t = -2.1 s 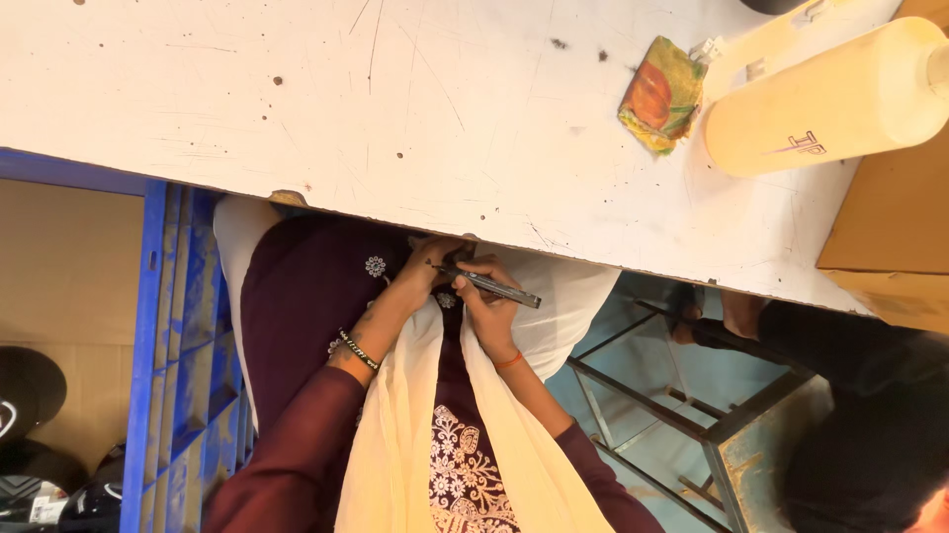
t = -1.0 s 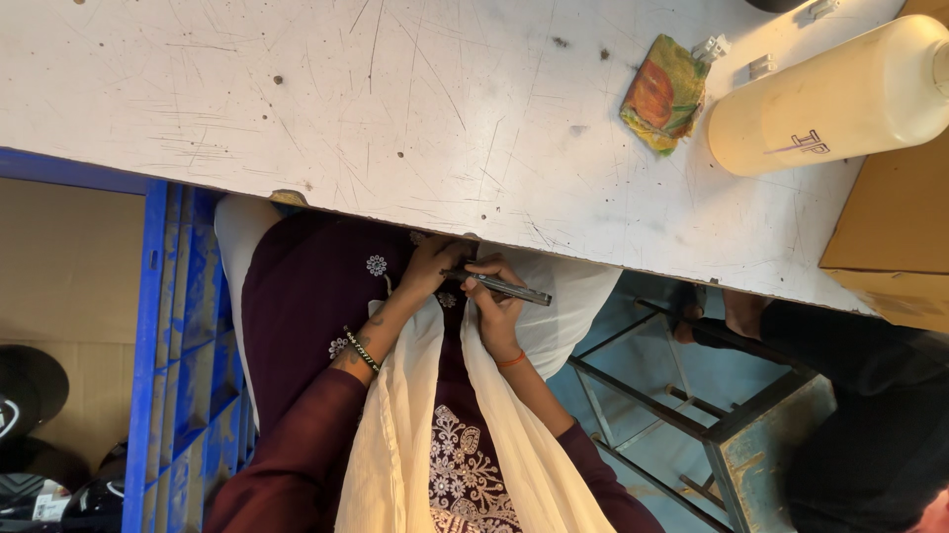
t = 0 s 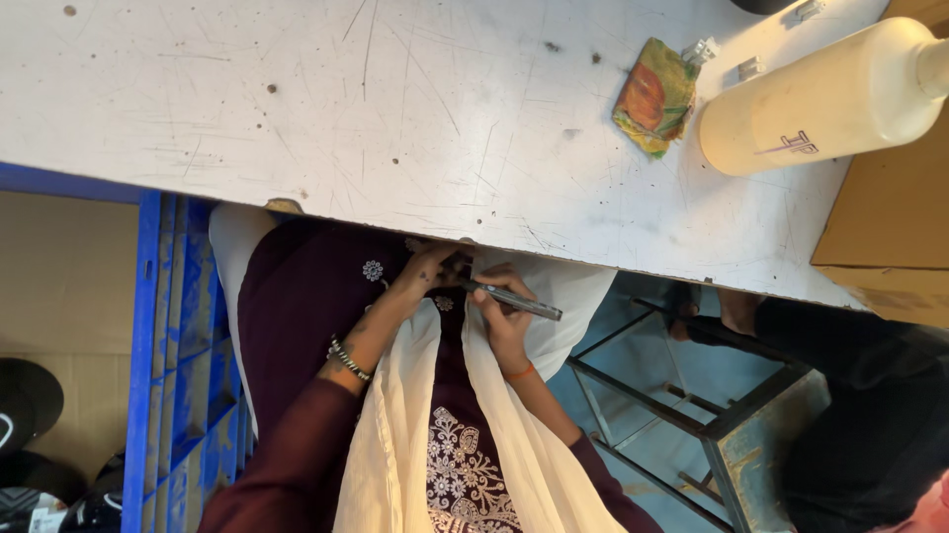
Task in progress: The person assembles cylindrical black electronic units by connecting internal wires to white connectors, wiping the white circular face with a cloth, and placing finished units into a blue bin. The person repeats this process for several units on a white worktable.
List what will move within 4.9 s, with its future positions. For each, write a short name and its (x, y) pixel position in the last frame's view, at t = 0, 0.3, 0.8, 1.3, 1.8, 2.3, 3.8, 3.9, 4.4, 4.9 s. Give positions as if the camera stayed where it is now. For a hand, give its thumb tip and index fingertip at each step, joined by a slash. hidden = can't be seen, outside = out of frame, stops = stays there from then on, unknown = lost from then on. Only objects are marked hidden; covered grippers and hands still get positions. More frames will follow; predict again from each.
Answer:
grey marker pen: (515, 299) (518, 290) (493, 274) (574, 282) hidden hidden hidden hidden hidden hidden
left hand: (466, 242)/(489, 249) (452, 267)/(460, 259) (459, 259)/(465, 274) (506, 279)/(513, 292) (395, 249)/(400, 246) (362, 277)/(368, 265) outside outside outside outside
right hand: (479, 291)/(479, 284) (484, 280)/(490, 266) (456, 269)/(456, 268) (604, 266)/(582, 266) (653, 220)/(642, 224) (635, 210)/(631, 210) unknown

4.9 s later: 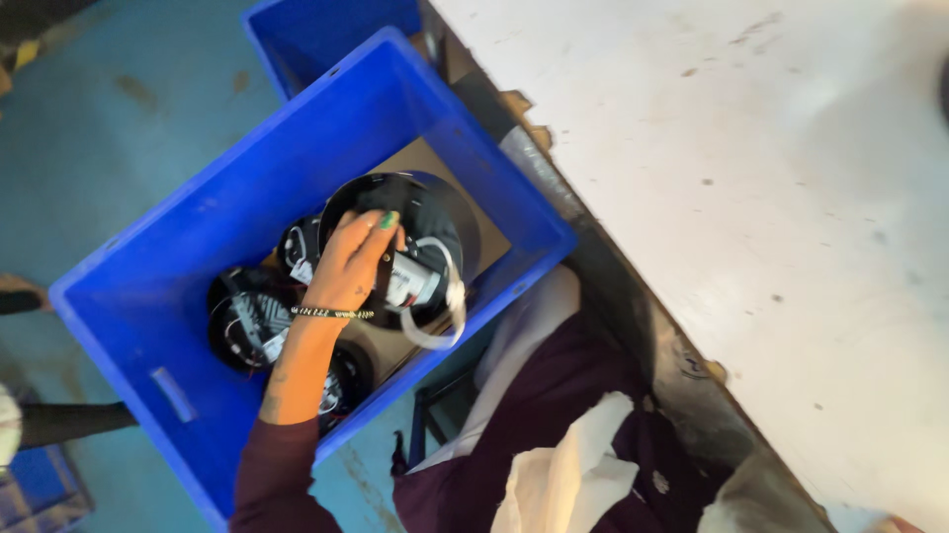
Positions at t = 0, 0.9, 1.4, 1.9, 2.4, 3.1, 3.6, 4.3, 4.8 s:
black cylindrical light unit with white face: (397, 249) (844, 379) (811, 361) (816, 351) (815, 354) (886, 389) (870, 382) outside outside
left hand: (392, 218)/(401, 243) (907, 408)/(879, 391) (871, 340)/(830, 313) (891, 349)/(871, 330) (874, 352)/(892, 348) (904, 426)/(849, 397) (904, 381)/(890, 355) outside outside
right hand: (853, 486)/(850, 483) outside/(864, 530) outside outside outside outside outside outside outside

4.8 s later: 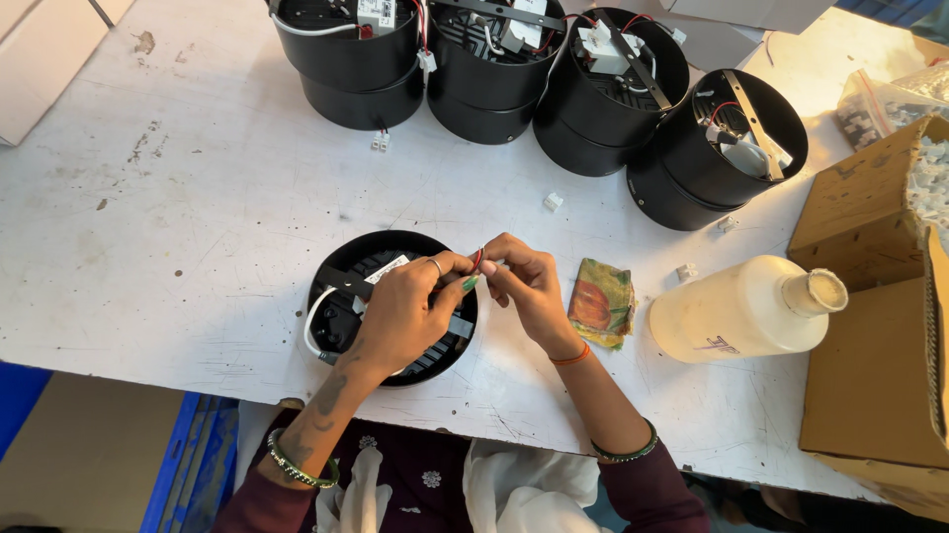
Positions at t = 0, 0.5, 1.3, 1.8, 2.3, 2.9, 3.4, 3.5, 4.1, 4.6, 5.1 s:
right hand: (485, 265)/(478, 272) (490, 267)/(483, 271) (494, 264)/(489, 249) (498, 267)/(489, 251) (498, 281)/(500, 265) (489, 284)/(490, 266) (502, 268)/(490, 261) (501, 269)/(488, 261) (498, 278)/(487, 273) stops

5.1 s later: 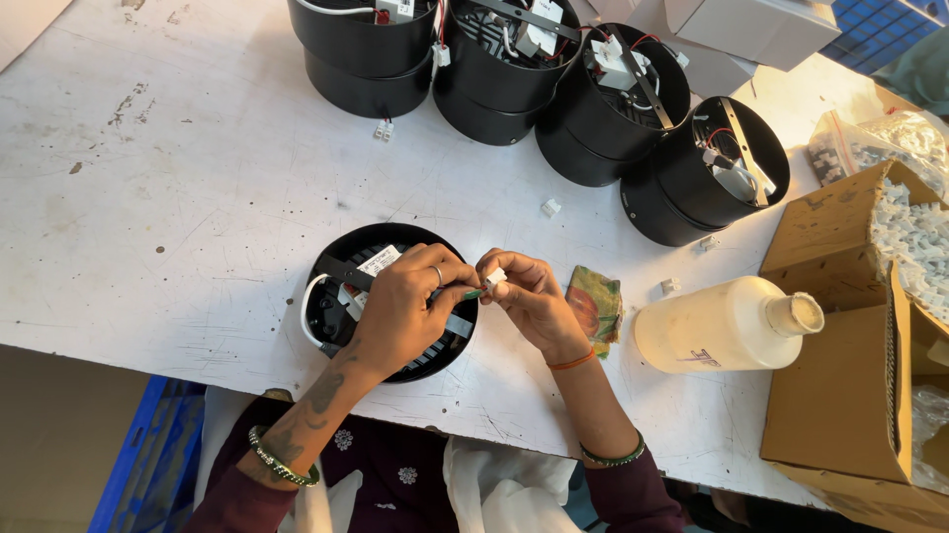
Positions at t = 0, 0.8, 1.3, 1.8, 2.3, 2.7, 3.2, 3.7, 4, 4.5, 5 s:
black cylindrical light unit with white face: (391, 302) (391, 302) (391, 302) (391, 302) (391, 302) (391, 302) (394, 302) (390, 302) (390, 269) (406, 296) (423, 331)
small white wire connector: (495, 277) (491, 276) (489, 277) (495, 275) (492, 275) (486, 272) (481, 261) (481, 261) (373, 161) (342, 208) (384, 238)
folded green, yellow and orange cloth: (593, 308) (593, 308) (593, 308) (593, 308) (593, 308) (593, 308) (593, 308) (593, 308) (593, 308) (582, 308) (538, 305)
left hand: (468, 289)/(473, 283) (463, 284)/(466, 278) (465, 285)/(467, 276) (468, 280)/(471, 273) (465, 275)/(468, 267) (463, 274)/(465, 268) (466, 320)/(464, 258) (407, 304)/(431, 292) (369, 257)/(377, 223) (324, 231)/(373, 217) (395, 234)/(393, 288)
right hand: (495, 287)/(485, 279) (489, 285)/(479, 275) (484, 287)/(478, 278) (491, 282)/(483, 276) (489, 282)/(482, 275) (480, 280)/(475, 271) (560, 224)/(553, 225) (582, 252)/(598, 246) (569, 284)/(594, 250) (587, 284)/(587, 263) (540, 300)/(552, 295)

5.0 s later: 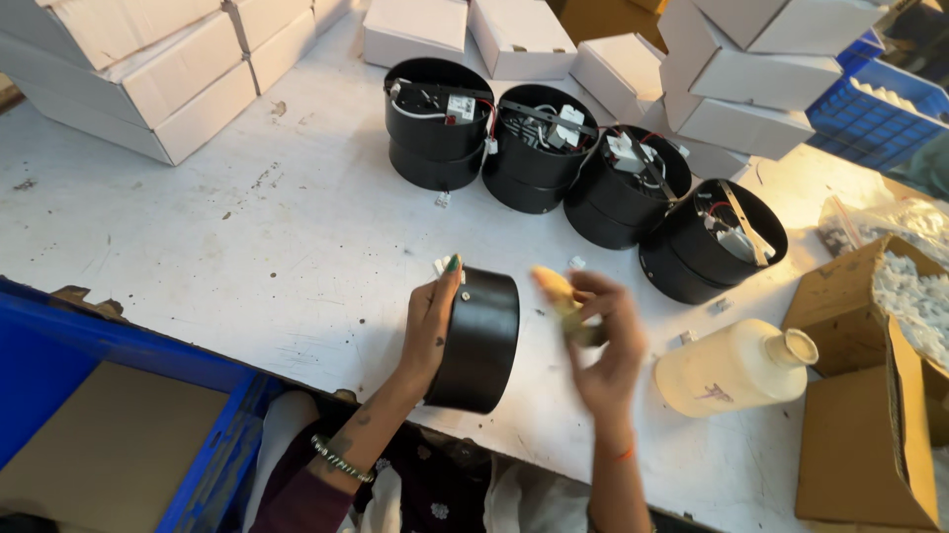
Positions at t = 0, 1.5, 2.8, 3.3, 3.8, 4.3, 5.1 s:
black cylindrical light unit with white face: (472, 341) (462, 372) (366, 323) stops
small white wire connector: (446, 266) hidden hidden hidden (302, 287) (295, 290) hidden
folded green, yellow and orange cloth: (565, 303) (473, 296) (586, 388) stops
off-white plastic bottle: (731, 369) (731, 369) (731, 369) (725, 372) (722, 394) (708, 408) (705, 404)
left hand: (453, 266)/(447, 312) (448, 323)/(432, 361) (303, 278)/(338, 279) (285, 291)/(330, 285) (291, 298)/(333, 276) (277, 307)/(323, 287) (281, 291)/(327, 280)
right hand: (568, 324)/(579, 319) (493, 304)/(477, 278) (626, 406)/(633, 396) (676, 363)/(817, 389) (681, 400)/(749, 375) (681, 423)/(679, 375) (694, 429)/(666, 372)

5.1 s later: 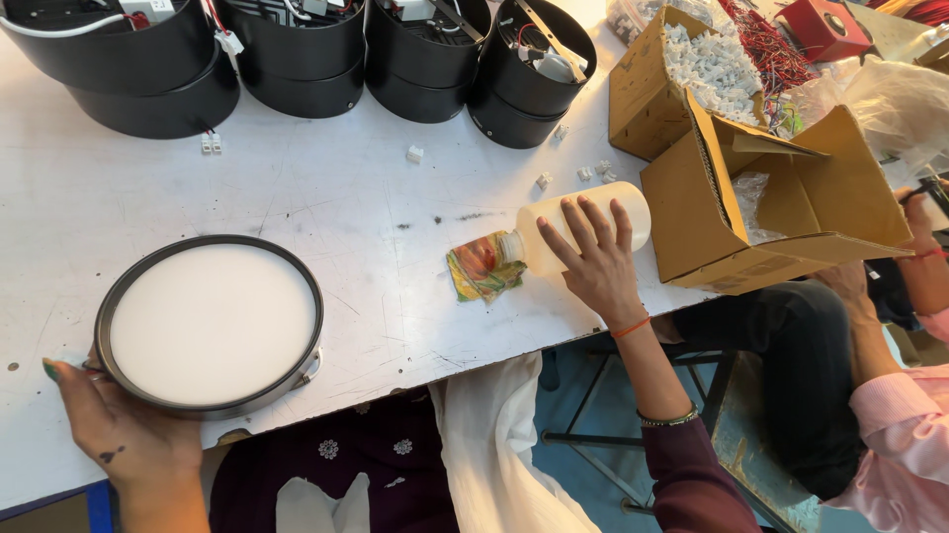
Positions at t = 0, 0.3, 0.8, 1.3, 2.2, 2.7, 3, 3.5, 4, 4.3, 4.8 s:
black cylindrical light unit with white face: (209, 326) (209, 326) (213, 326) (306, 312) (326, 307) (315, 309) (322, 304) (323, 303) (329, 300) (320, 294) (322, 294)
small white wire connector: hidden hidden (79, 352) (191, 315) (211, 305) (214, 307) (218, 307) (229, 304) (227, 301) stops
folded green, yellow and orange cloth: (485, 266) (485, 266) (485, 266) (484, 266) (323, 268) (357, 246) (284, 299) (326, 216) (304, 325) (280, 248) (375, 259)
off-white plastic bottle: (580, 230) (574, 233) (615, 207) stops
left hand: (56, 370)/(123, 313) (64, 363)/(126, 313) (96, 346)/(141, 307) (232, 321)/(232, 294) (254, 307)/(258, 284) (254, 302)/(252, 285) (247, 307)/(249, 283) (258, 307)/(259, 282) (229, 302)/(253, 275) (245, 303)/(251, 274) (259, 300)/(252, 275)
right hand: (577, 253)/(541, 219) (556, 258)/(550, 212) (579, 222)/(664, 169) (504, 251)/(492, 231) (335, 388)/(312, 297) (373, 308)/(345, 283) (326, 354)/(260, 338) (336, 259)/(289, 233) (355, 347)/(297, 369) (327, 290)/(252, 284) (394, 293)/(358, 277)

